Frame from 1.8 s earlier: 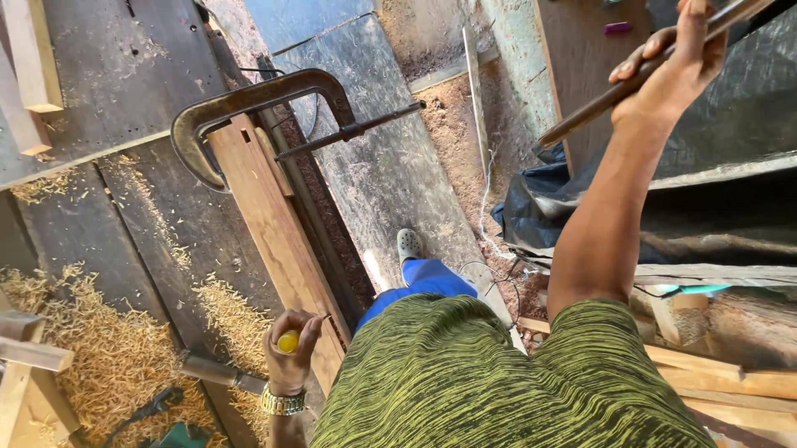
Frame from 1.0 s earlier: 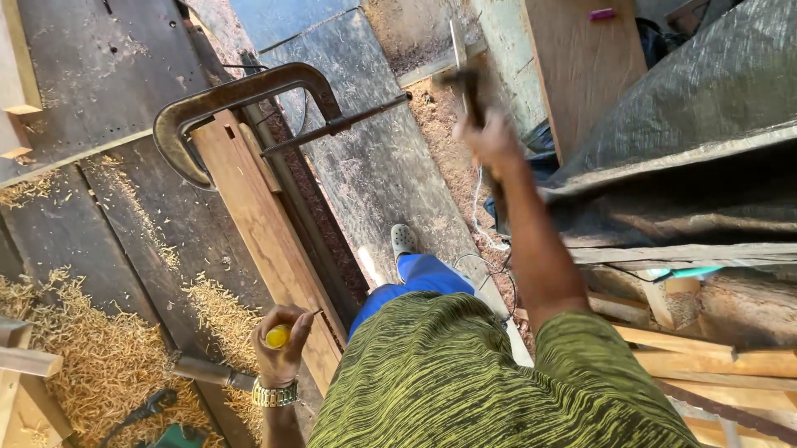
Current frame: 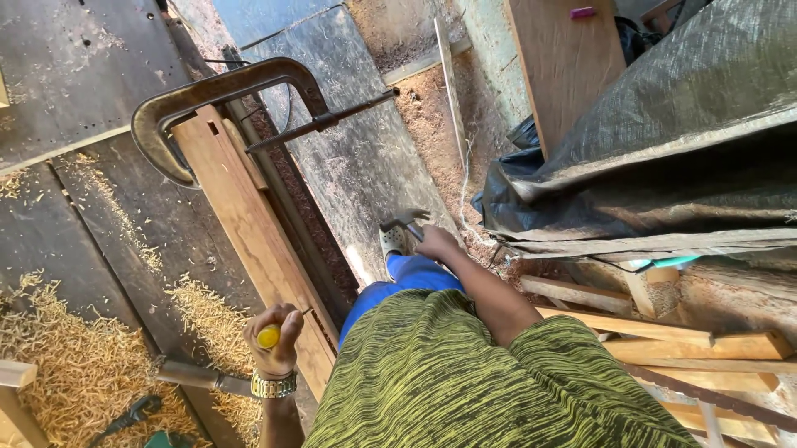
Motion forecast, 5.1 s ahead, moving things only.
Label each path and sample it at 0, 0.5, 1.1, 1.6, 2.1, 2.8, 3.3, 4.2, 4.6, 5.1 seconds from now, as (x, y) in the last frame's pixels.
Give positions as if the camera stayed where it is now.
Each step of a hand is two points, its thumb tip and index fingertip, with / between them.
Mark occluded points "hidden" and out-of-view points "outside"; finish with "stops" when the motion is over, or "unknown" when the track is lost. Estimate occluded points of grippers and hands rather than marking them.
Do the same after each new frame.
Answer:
claw hammer with dark handle: (425, 240) (436, 252) (446, 250) (454, 245) (465, 239) (459, 239) (471, 234) (492, 262) (501, 266) (501, 267)
yellow-handled chisel: (276, 332) (275, 334) (272, 330) (273, 330) (270, 335) (310, 353) (262, 273) (249, 303) (240, 304) (257, 288)
left hand: (294, 312)/(288, 331) (291, 314)/(285, 336) (288, 309)/(285, 329) (285, 309)/(282, 330) (287, 311)/(285, 330) (327, 320)/(324, 335) (267, 241)/(269, 258) (254, 280)/(256, 297) (244, 279)/(248, 294) (265, 267)/(268, 278)
right hand: (420, 248)/(424, 241) (430, 264)/(438, 255) (438, 258)/(446, 257) (442, 253)/(451, 249) (453, 240)/(457, 237) (446, 245)/(450, 238) (459, 247)/(461, 242) (479, 272)/(483, 262) (490, 277)/(498, 271) (490, 275)/(496, 264)

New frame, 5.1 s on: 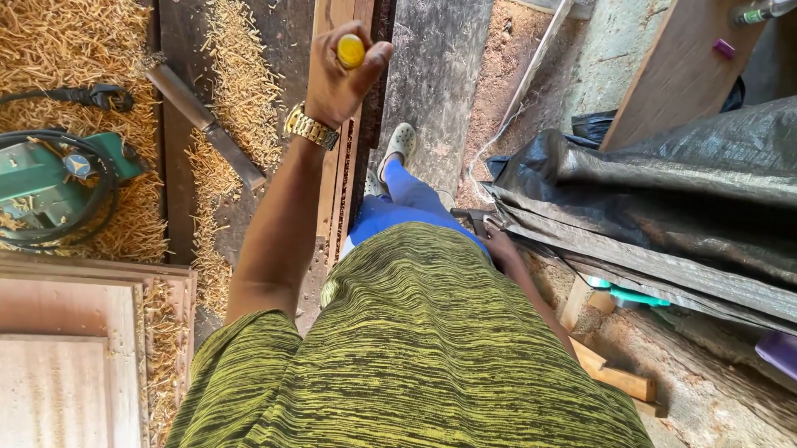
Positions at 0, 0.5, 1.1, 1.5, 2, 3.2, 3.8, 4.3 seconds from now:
claw hammer with dark handle: (484, 236) (486, 226) (512, 100) (484, 58) (569, 91) (409, 94) (453, 85) (498, 94)
yellow-handled chisel: (350, 62) (388, 51) (375, 53) (366, 49) (367, 57) (358, 68) (360, 62) (352, 64)
left hand: (384, 47)/(364, 63) (420, 38)/(406, 48) (406, 42)/(385, 49) (394, 37)/(380, 48) (394, 53)/(374, 58) (387, 72)/(375, 54) (386, 63)/(364, 60) (379, 61)/(361, 64)
right hand: (472, 236)/(479, 232) (475, 230)/(489, 220) (490, 123)/(512, 74) (447, 69)/(504, 1) (495, 95)/(562, 28) (417, 135)/(419, 64) (432, 112)/(441, 125) (443, 91)/(474, 87)

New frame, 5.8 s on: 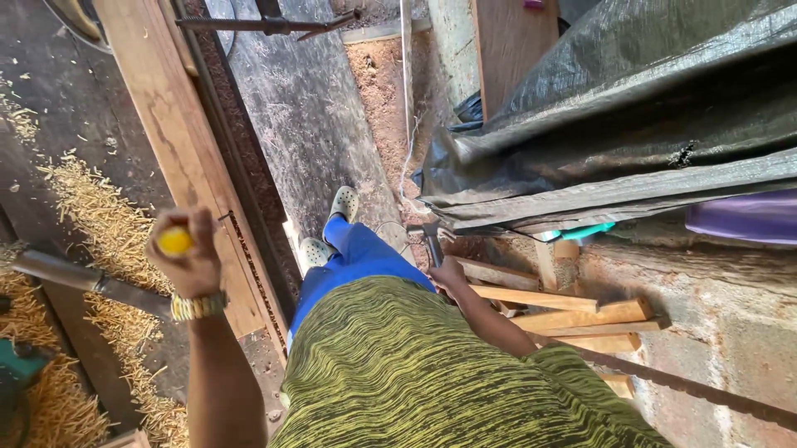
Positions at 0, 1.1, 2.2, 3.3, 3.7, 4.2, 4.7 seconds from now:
claw hammer with dark handle: (437, 258) (428, 230) (399, 192) (403, 192) (404, 184) (400, 189) (398, 186)
yellow-handled chisel: (187, 235) (247, 233) (235, 255) (231, 248) (231, 247) (235, 252) (234, 253)
left hand: (198, 208)/(203, 218) (254, 236)/(239, 221) (264, 238)/(229, 199) (266, 226)/(224, 192) (263, 231)/(227, 192) (270, 222)/(231, 196) (271, 223)/(232, 194)
right hand: (426, 270)/(434, 273) (418, 247)/(433, 239) (392, 205)/(404, 201) (394, 206)/(406, 202) (395, 200)/(407, 199) (395, 202)/(407, 197) (391, 199)/(399, 192)

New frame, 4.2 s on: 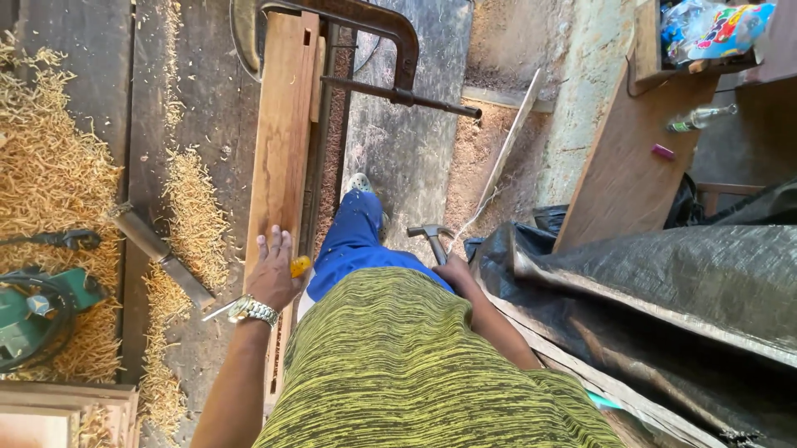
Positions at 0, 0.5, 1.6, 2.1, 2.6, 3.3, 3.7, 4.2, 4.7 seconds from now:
left hand: (307, 266)/(283, 231) (308, 269)/(284, 230) (296, 276)/(276, 230) stops
right hand: (431, 269)/(445, 266) (428, 266)/(439, 259) (421, 261)/(432, 256) (423, 263)/(431, 262) (421, 261)/(429, 260) stops

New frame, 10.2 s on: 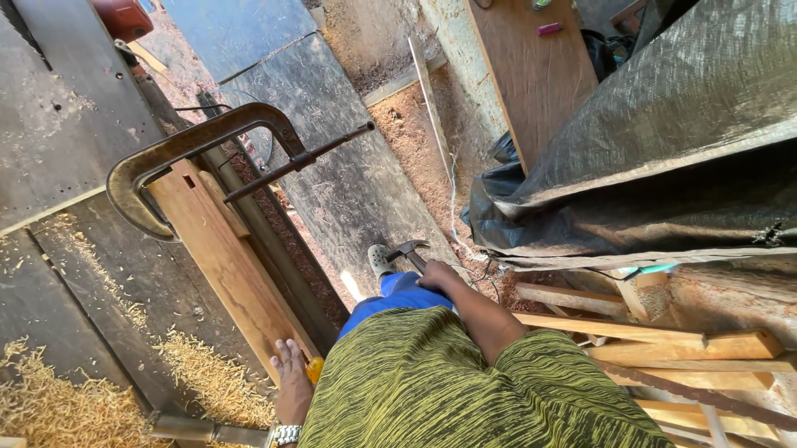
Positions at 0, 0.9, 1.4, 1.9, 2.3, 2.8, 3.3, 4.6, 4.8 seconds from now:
claw hammer with dark handle: (421, 265) (422, 266) (422, 267) (423, 267) (421, 268) (421, 267) (425, 270) (383, 336) (393, 349)
left hand: (302, 377)/(289, 339) (296, 377)/(291, 341) (294, 379)/(292, 341) (308, 375)/(291, 341) (327, 370)/(287, 340) (324, 371)/(288, 339) stops
right hand: (416, 284)/(430, 271) (417, 285)/(429, 273) (417, 286)/(429, 276) (418, 286)/(429, 273) (416, 287)/(429, 274) (416, 286)/(429, 273) (419, 288)/(432, 275) (391, 352)/(393, 332) (407, 363)/(407, 344)

